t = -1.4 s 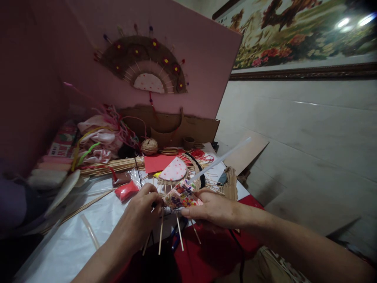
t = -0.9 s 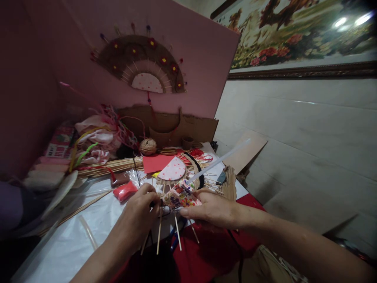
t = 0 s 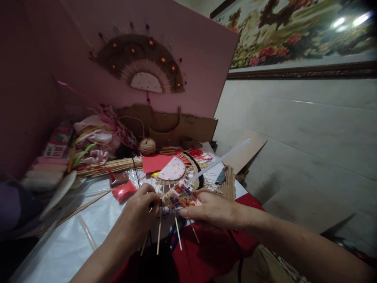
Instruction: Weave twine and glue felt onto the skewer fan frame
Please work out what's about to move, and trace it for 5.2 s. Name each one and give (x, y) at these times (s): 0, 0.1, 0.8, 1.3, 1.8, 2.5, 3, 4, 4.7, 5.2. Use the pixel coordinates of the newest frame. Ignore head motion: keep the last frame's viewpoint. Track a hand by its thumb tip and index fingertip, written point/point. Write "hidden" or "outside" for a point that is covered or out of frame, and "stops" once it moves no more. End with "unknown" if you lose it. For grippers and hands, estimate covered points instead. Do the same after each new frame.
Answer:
floral-patterned hot glue gun: (183, 197) (183, 197) (192, 189) (238, 176) (236, 188) stops
left hand: (157, 201)/(161, 207) (157, 200)/(161, 207) (156, 201)/(160, 208) (157, 200)/(159, 207) (156, 200)/(158, 209) (155, 203)/(160, 209) (158, 203)/(163, 210) (170, 207)/(166, 199) stops
right hand: (182, 214)/(193, 218) (183, 213)/(192, 216) (186, 201)/(198, 213) (236, 183)/(233, 184) (241, 194)/(236, 188) (166, 210)/(167, 202) (171, 205)/(168, 200) (174, 203)/(172, 201) (172, 206)/(169, 208) (175, 204)/(167, 203)

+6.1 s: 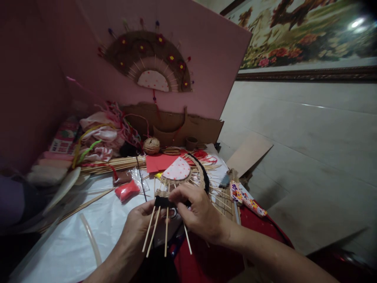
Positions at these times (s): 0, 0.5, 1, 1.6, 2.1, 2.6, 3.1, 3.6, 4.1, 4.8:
left hand: (173, 211)/(170, 203) (173, 211)/(170, 202) (173, 213)/(170, 202) (172, 212)/(169, 205) (154, 199)/(161, 198) (163, 199)/(171, 203) (166, 203)/(170, 211) (165, 200)/(171, 209) (167, 203)/(174, 211) (167, 203)/(173, 208)
right hand: (181, 203)/(171, 202) (182, 203)/(171, 202) (182, 211)/(169, 210) (184, 219)/(167, 216) (187, 212)/(171, 209) (186, 217)/(170, 217) (185, 220)/(170, 221) (187, 221)/(171, 220) (192, 219)/(175, 217) (189, 215)/(173, 207)

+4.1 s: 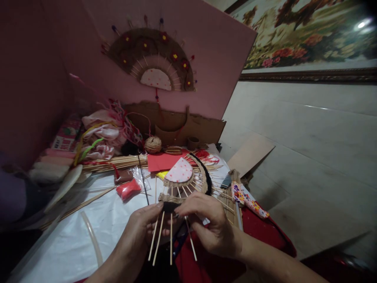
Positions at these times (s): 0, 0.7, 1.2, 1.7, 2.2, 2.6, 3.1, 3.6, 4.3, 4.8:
right hand: (194, 219)/(178, 217) (191, 215)/(175, 207) (192, 215)/(176, 206) (189, 222)/(172, 212) (190, 224)/(172, 215) (183, 224)/(166, 212) (185, 217)/(169, 210) (187, 216)/(169, 209) (175, 212)/(165, 209) (187, 196)/(179, 196)

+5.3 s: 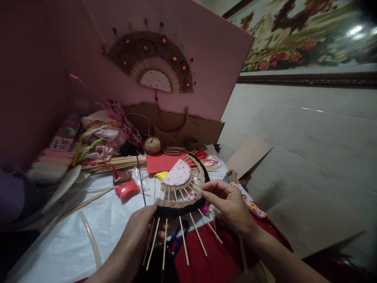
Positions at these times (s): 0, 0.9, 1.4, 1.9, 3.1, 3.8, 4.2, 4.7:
left hand: (165, 202)/(169, 212) (169, 216)/(171, 215) (150, 195)/(147, 196) (121, 177)/(117, 174) (177, 205)/(179, 209) (174, 207)/(178, 213) (176, 202)/(177, 205) (154, 182)/(157, 183)
right hand: (203, 192)/(202, 190) (223, 197)/(219, 194) (224, 197)/(220, 191) (229, 197)/(228, 194) (199, 210)/(193, 201) (196, 208)/(190, 196) (202, 208)/(197, 198) (182, 203)/(176, 201)

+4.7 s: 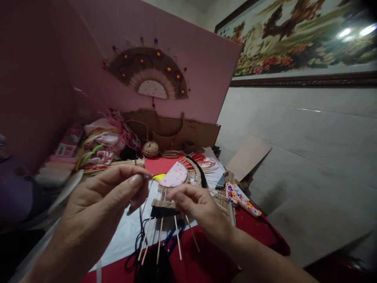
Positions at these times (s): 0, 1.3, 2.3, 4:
left hand: (144, 178)/(147, 179) (167, 201)/(165, 206) (163, 207)/(166, 205) (153, 197)/(147, 190)
right hand: (172, 199)/(168, 198) (168, 205)/(163, 209) (170, 205)/(167, 212) (256, 190)/(257, 193)

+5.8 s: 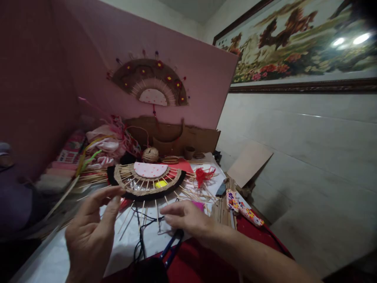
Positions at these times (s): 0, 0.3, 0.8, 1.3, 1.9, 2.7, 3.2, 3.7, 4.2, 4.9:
skewer fan frame with twine and felt: (148, 183) (148, 183) (150, 181) (151, 183) (150, 189) (146, 192) (145, 193) (147, 192) (150, 190) (151, 191)
left hand: (123, 197)/(118, 189) (159, 212)/(156, 210) (164, 217)/(156, 201) (156, 206)/(158, 202) (152, 208)/(154, 216) (152, 206)/(150, 212) (151, 206)/(154, 216) (158, 214)/(160, 217) (140, 216)/(130, 207) (143, 227)/(142, 226)
right hand: (162, 218)/(160, 215) (189, 191)/(187, 188) (187, 184)/(184, 184) (189, 189)/(185, 188) (189, 205)/(185, 205) (189, 206)/(183, 206) (186, 204)/(179, 201) (169, 205)/(167, 204) (174, 202)/(170, 201) (172, 205)/(170, 203)

